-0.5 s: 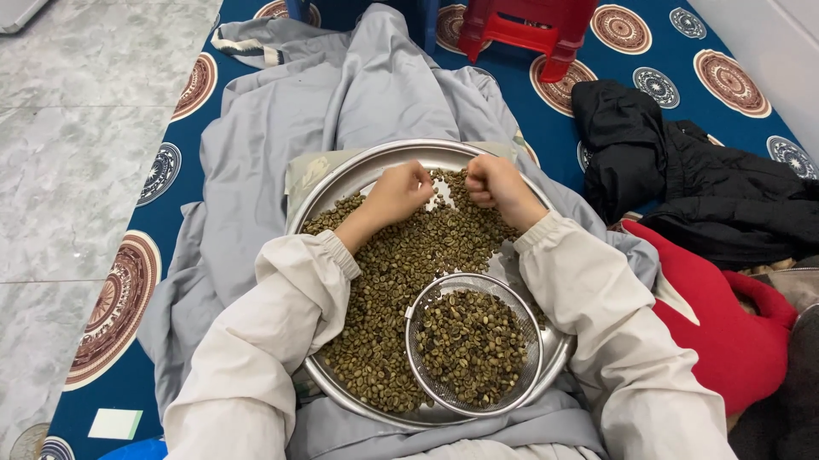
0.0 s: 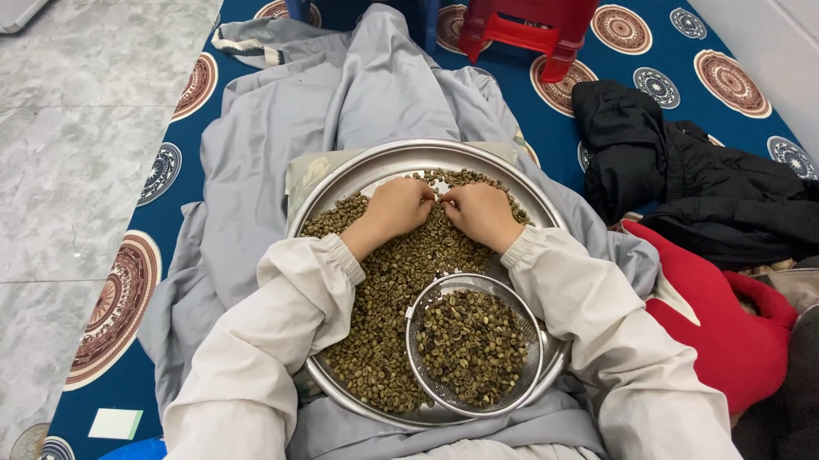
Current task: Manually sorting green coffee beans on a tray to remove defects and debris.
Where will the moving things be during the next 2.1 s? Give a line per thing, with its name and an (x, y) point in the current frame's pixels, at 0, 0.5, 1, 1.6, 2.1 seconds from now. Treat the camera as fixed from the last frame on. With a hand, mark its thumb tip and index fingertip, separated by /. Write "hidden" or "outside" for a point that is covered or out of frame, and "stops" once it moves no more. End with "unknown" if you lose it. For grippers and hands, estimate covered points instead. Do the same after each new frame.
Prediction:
small bunch of green coffee beans: (443, 199) (442, 195) (448, 185) (451, 253) (455, 339)
left hand: (426, 202)/(430, 199) (425, 197)/(422, 189) (404, 165)/(402, 166) (403, 174)/(404, 173) (425, 201)/(428, 211)
right hand: (451, 203)/(447, 200) (445, 193)/(449, 193) (459, 178)/(452, 183) (442, 193)/(440, 191) (473, 346)/(452, 334)

